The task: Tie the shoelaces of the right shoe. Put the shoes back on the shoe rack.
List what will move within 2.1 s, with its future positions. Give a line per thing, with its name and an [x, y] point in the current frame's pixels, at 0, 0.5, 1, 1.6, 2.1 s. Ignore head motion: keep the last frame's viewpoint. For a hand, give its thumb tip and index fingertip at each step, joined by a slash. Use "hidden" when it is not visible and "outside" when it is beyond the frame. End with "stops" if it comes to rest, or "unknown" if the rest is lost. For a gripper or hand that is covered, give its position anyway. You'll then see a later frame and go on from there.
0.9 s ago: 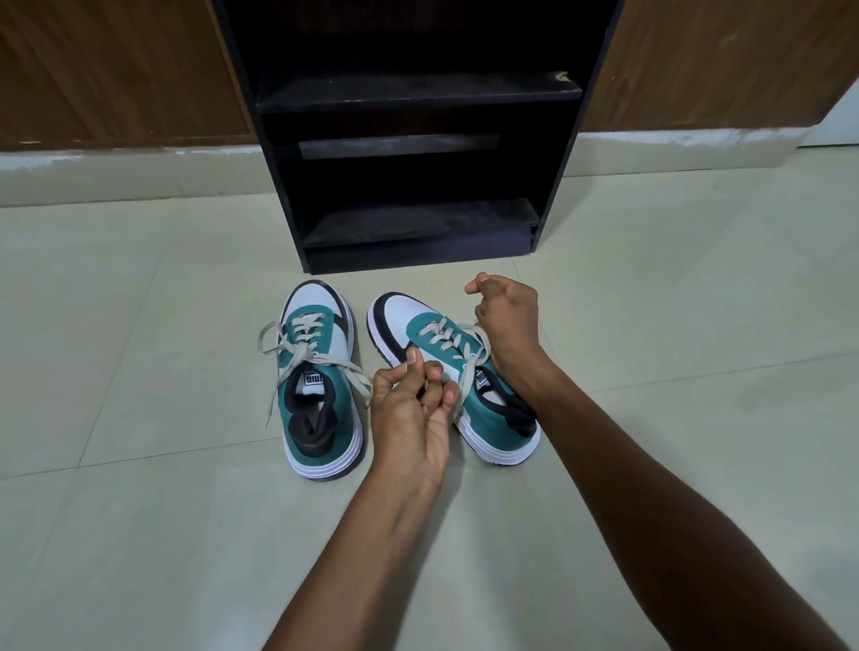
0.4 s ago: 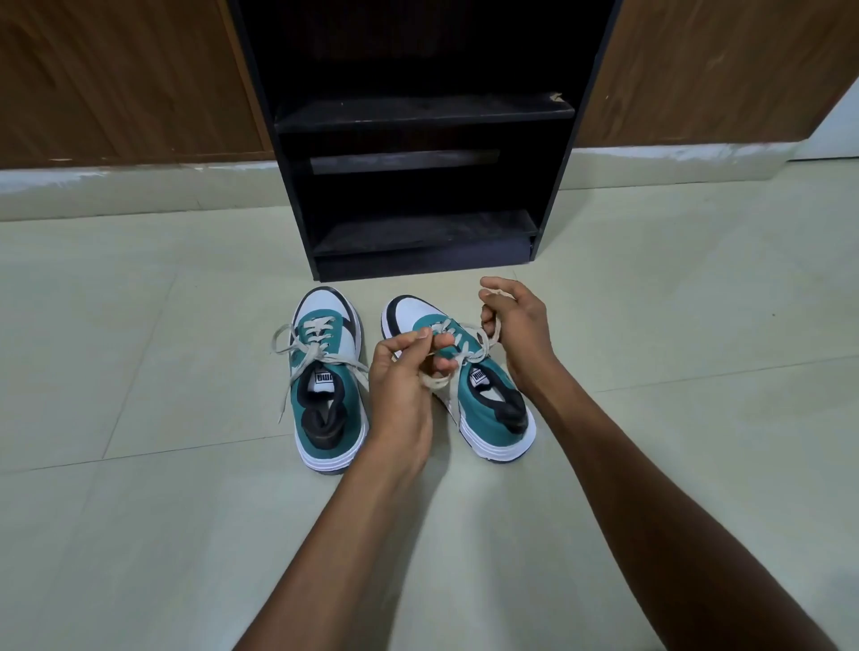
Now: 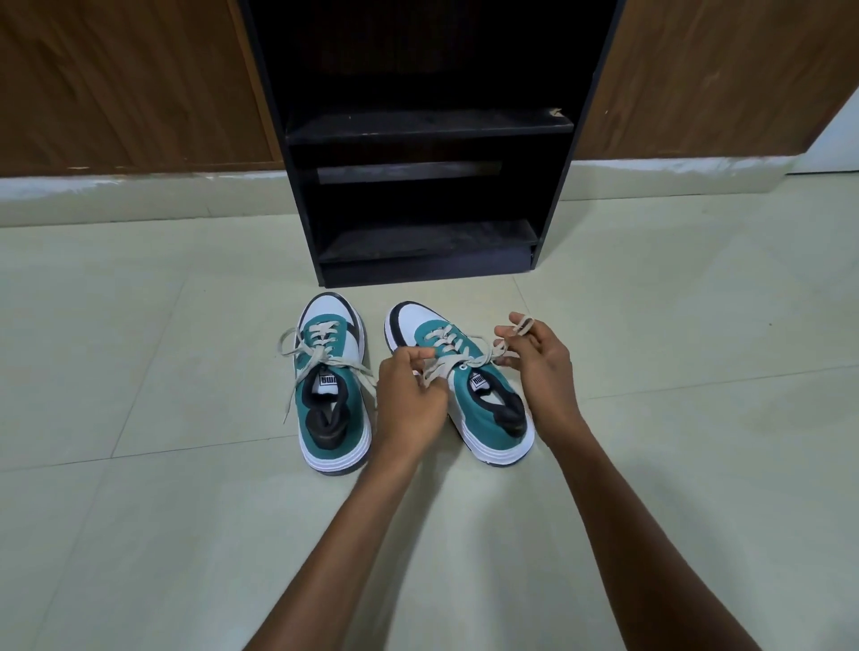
teal and white sneaker: [330, 380] [326, 364] [328, 371] outside outside
teal and white sneaker: [464, 376] [444, 375] [406, 358] outside outside
left hand: [440, 378]/[435, 354] [368, 421]/[337, 390] [358, 446]/[349, 427] [314, 173]/[367, 85] outside
right hand: [507, 332]/[505, 322] [463, 383]/[467, 365] [393, 426]/[398, 405] [518, 146]/[509, 68] outside

